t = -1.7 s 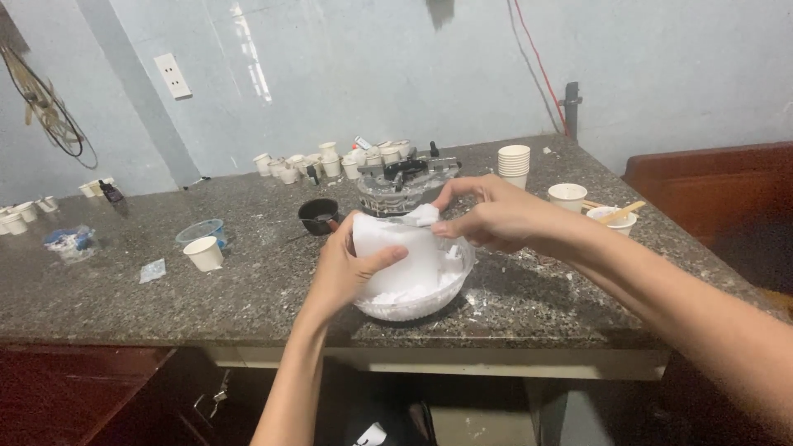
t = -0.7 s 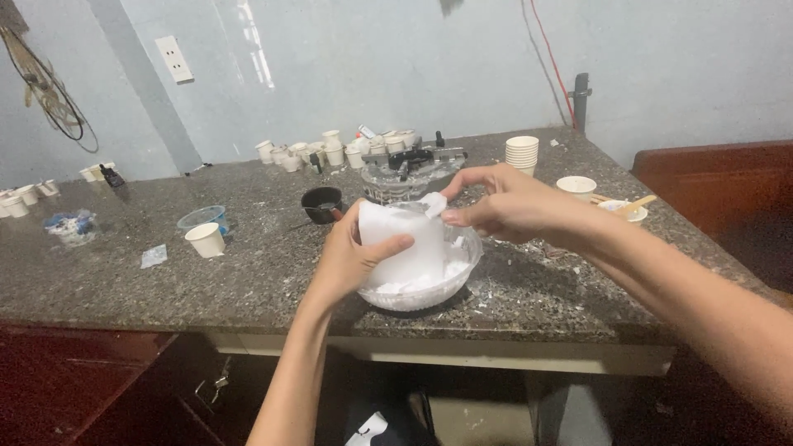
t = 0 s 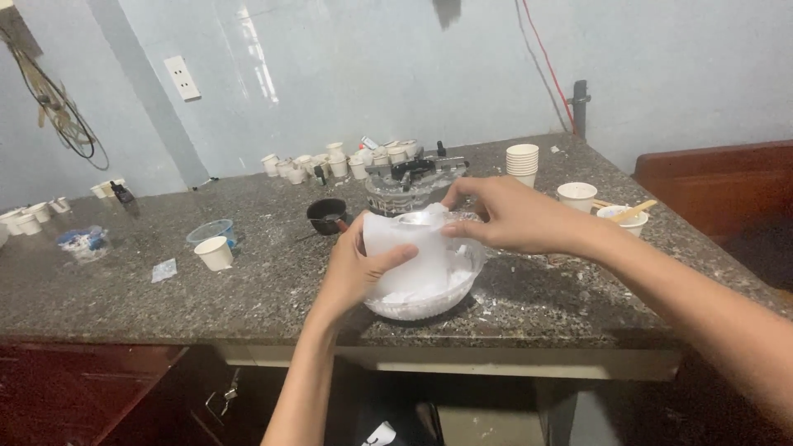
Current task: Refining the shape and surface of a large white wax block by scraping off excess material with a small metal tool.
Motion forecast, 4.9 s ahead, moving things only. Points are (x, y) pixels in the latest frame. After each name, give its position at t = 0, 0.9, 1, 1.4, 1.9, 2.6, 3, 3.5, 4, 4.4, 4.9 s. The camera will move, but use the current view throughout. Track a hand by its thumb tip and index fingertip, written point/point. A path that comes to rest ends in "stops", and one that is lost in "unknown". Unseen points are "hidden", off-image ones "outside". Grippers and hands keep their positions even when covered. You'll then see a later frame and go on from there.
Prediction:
small metal blade: (420, 222) (423, 239) (421, 236) (423, 236) (423, 234) (418, 229) (417, 226) (417, 221) (417, 218) (416, 217) (421, 220)
right hand: (444, 224)/(445, 211) (448, 242)/(441, 221) (449, 240)/(442, 222) (447, 238)/(442, 221) (452, 240)/(446, 226) (448, 235)/(445, 225) (446, 234)/(443, 225) (446, 229)/(444, 222) stops

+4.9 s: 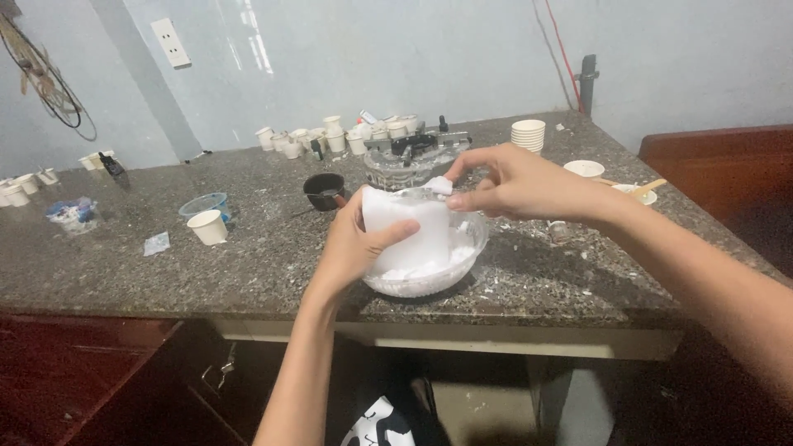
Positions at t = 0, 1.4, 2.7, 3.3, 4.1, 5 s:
small metal blade: (424, 195) (427, 214) (420, 197) (424, 197) (426, 193) (431, 216)
right hand: (452, 202)/(448, 197) (452, 217)/(440, 193) (449, 204)/(443, 199) (449, 202)/(445, 200) (442, 202)/(440, 183) (451, 223)/(434, 193)

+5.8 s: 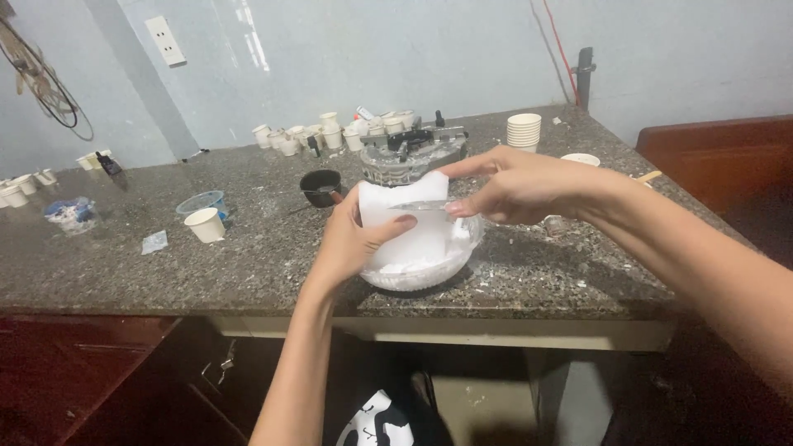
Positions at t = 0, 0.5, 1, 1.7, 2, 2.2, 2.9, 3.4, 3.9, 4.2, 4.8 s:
small metal blade: (424, 206) (420, 193) (425, 200) (424, 199) (423, 196) (421, 193) (420, 190) (426, 188) (431, 183) (425, 174) (417, 175)
right hand: (447, 213)/(439, 182) (448, 202)/(439, 184) (456, 212)/(437, 186) (452, 208)/(436, 185) (447, 205)/(436, 187) (446, 205)/(433, 189) (443, 200)/(432, 188) (433, 198)/(424, 177) (436, 184)/(427, 167) (433, 188)/(426, 169) (448, 170)/(436, 171)

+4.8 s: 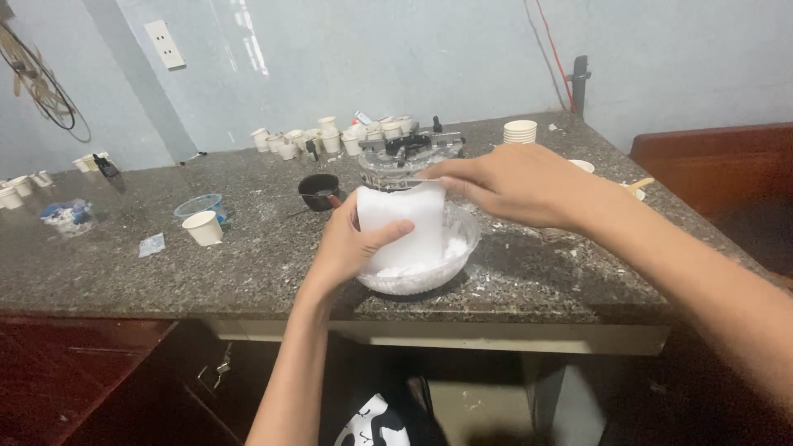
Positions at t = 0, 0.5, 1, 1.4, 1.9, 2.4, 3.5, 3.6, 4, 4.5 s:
small metal blade: (415, 181) (419, 208) (421, 209) (420, 207) (417, 202) (416, 199) (422, 195) (423, 194) (428, 202) (430, 207)
right hand: (445, 177)/(434, 177) (439, 202)/(428, 183) (451, 214)/(435, 192) (453, 212)/(439, 192) (446, 209)/(438, 193) (444, 206)/(437, 191) (437, 196)/(439, 177) (439, 195)/(441, 177) (452, 201)/(449, 182) (463, 212)/(447, 185)

